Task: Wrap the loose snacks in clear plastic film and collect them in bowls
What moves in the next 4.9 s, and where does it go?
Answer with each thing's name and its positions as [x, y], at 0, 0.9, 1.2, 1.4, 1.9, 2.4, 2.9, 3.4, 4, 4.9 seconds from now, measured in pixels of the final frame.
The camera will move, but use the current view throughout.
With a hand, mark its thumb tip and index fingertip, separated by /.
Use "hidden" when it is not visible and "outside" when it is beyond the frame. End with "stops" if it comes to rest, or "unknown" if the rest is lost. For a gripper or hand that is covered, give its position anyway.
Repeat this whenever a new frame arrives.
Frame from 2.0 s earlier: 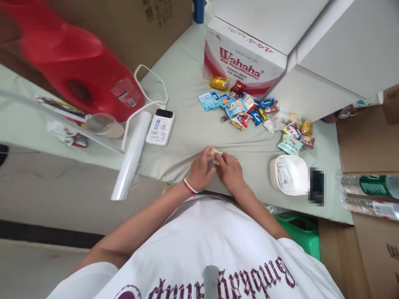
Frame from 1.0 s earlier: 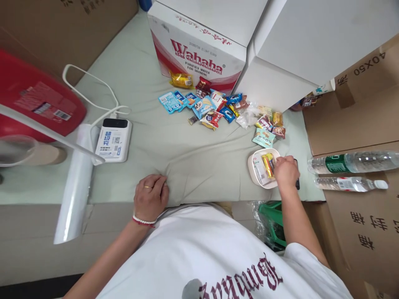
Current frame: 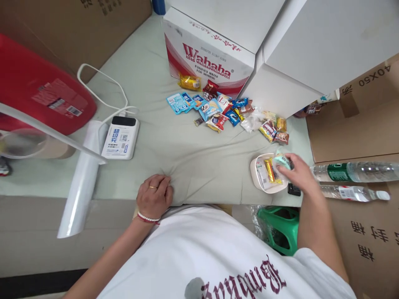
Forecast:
mint green snack packet: [282, 162] [269, 173] stops
clear plastic film sheet: [257, 115] [264, 115] [221, 164] [218, 168] [205, 168] [220, 171] [218, 168] [196, 169] [188, 176] [195, 185]
left hand: [167, 186]/[172, 178] [166, 189]/[168, 184] [214, 170]/[213, 168] [210, 167]/[208, 170] [189, 168]/[189, 173] [211, 178]/[206, 170] [209, 171]/[206, 174] [177, 154]/[173, 161] [165, 158]/[165, 156] [182, 176]/[181, 183]
right hand: [274, 164]/[278, 156] [262, 119]/[265, 124] [226, 167]/[229, 169] [221, 168]/[225, 172] [220, 168]/[224, 170] [227, 166]/[228, 166] [227, 160]/[229, 162] [220, 168]/[222, 164] [204, 173]/[203, 171] [216, 164]/[218, 163]

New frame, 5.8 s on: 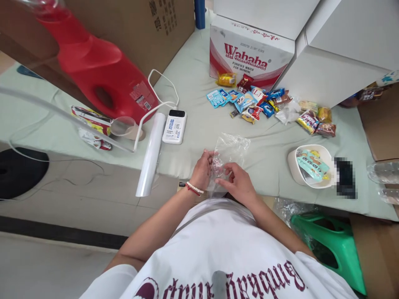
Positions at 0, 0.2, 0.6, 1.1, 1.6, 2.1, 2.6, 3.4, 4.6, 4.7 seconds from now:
clear plastic film sheet: [228, 158] [230, 158] [230, 160] [230, 164] [233, 168] [233, 164] [234, 158] [231, 166] [232, 161] [232, 161]
red and white snack packet: [252, 114] [252, 114] [252, 114] [252, 114] [252, 114] [252, 114] [267, 112] [230, 153] [230, 158] [230, 158]
small dark and yellow snack packet: hidden hidden hidden hidden hidden hidden hidden hidden [233, 109] [241, 113]
left hand: [207, 146]/[217, 153] [211, 153]/[210, 154] [222, 175]/[219, 178] [219, 171]/[215, 174] [199, 172]/[208, 170] [218, 157]/[218, 144] [219, 159]/[218, 146] [217, 157]/[219, 144] [205, 163]/[208, 153] [204, 163]/[208, 152]
right hand: [221, 176]/[223, 170] [224, 170]/[224, 167] [226, 174]/[228, 173] [245, 169]/[247, 172] [265, 173]/[267, 154] [263, 146]/[266, 140] [270, 109]/[267, 112] [236, 156]/[230, 145] [234, 112]/[230, 110] [236, 118]/[233, 112]

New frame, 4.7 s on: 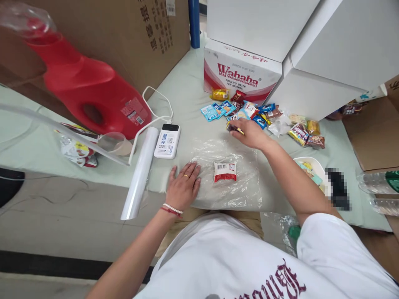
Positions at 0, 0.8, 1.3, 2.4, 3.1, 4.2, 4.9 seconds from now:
clear plastic film sheet: [227, 174] [225, 175] [225, 166] [226, 163] [220, 167] [227, 170] [238, 169]
small dark and yellow snack packet: [235, 128] [225, 160] [225, 160] [225, 160] [220, 161] [228, 162] [231, 162]
left hand: [199, 179]/[203, 167] [193, 199]/[199, 200] [215, 207]/[218, 177] [226, 179]/[232, 173] [224, 177]/[228, 172] [200, 169]/[198, 160] [227, 168]/[232, 168]
right hand: [231, 133]/[228, 127] [250, 206]/[246, 203] [246, 162]/[248, 166] [247, 156]/[247, 152] [230, 165]/[228, 167] [226, 178]/[215, 173] [232, 184]/[225, 185]

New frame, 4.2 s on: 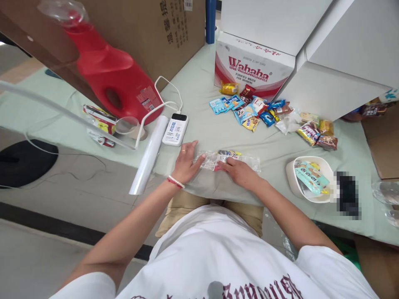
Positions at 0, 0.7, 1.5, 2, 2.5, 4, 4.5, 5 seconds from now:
clear plastic film sheet: [228, 162] [239, 161] [238, 160] [238, 158] [328, 171] [319, 167] hidden hidden
red and white snack packet: [221, 164] [233, 164] [232, 162] [237, 161] [327, 174] [320, 168] hidden hidden
small dark and yellow snack packet: [230, 154] [233, 153] [231, 151] [236, 151] [326, 163] hidden hidden hidden
purple, brown and yellow snack packet: [309, 133] [309, 133] [309, 133] [309, 133] [309, 133] hidden [307, 179] [310, 177]
left hand: [202, 158]/[201, 149] [228, 159]/[233, 160] [228, 159]/[221, 146] [239, 169]/[239, 157] [219, 174]/[219, 165] [208, 171]/[212, 170] stops
right hand: [227, 170]/[217, 164] [232, 176]/[225, 176] [251, 161]/[255, 155] [237, 161]/[235, 157] [338, 164]/[341, 163] unknown

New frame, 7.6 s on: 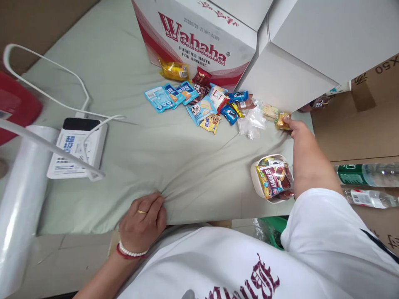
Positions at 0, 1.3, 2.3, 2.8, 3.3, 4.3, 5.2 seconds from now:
purple, brown and yellow snack packet: [274, 179] [274, 179] [274, 179] [274, 179] [274, 179] [285, 115] [287, 120]
brown snack packet: [284, 195] [284, 195] [284, 195] hidden hidden [299, 134] [298, 138]
golden snack packet: [284, 121] [291, 175] [291, 175] hidden hidden hidden hidden
pale green cracker packet: [270, 112] [270, 112] [294, 125] [287, 176] [294, 182] [303, 114] [307, 120]
white plastic bowl: [272, 178] [272, 178] [272, 178] [272, 178] [272, 178] [286, 124] [288, 131]
clear plastic film sheet: [252, 129] [252, 129] [252, 129] [252, 129] [252, 129] [252, 129] [223, 166]
left hand: [159, 203]/[166, 199] [159, 204]/[167, 199] [159, 204]/[167, 200] [159, 206]/[168, 200] [160, 208]/[169, 199] [161, 205]/[168, 202] [168, 189]/[174, 191]
right hand: [281, 114]/[282, 115] [309, 150]/[302, 148] [292, 121]/[292, 124] [295, 171]/[290, 160] [277, 208]/[274, 199] [278, 134]/[276, 133] [228, 168]/[224, 165]

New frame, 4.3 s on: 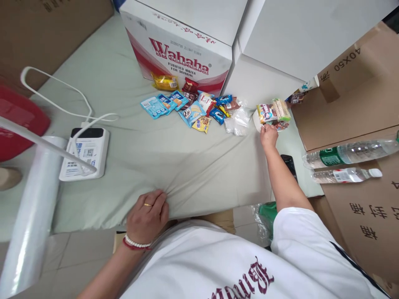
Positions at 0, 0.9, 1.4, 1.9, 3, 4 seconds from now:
clear plastic film sheet: [239, 127] [213, 159] [197, 171] [201, 171] [186, 186] [183, 179]
left hand: [163, 199]/[168, 196] [168, 176]/[173, 182] [199, 180]/[195, 182] [177, 174]/[178, 177] [151, 164]/[145, 161] [202, 184]/[196, 189]
right hand: [263, 129]/[262, 128] [220, 159]/[215, 157] [208, 172]/[207, 165] [219, 170]/[220, 168] [226, 175]/[228, 174] [202, 211]/[193, 212]

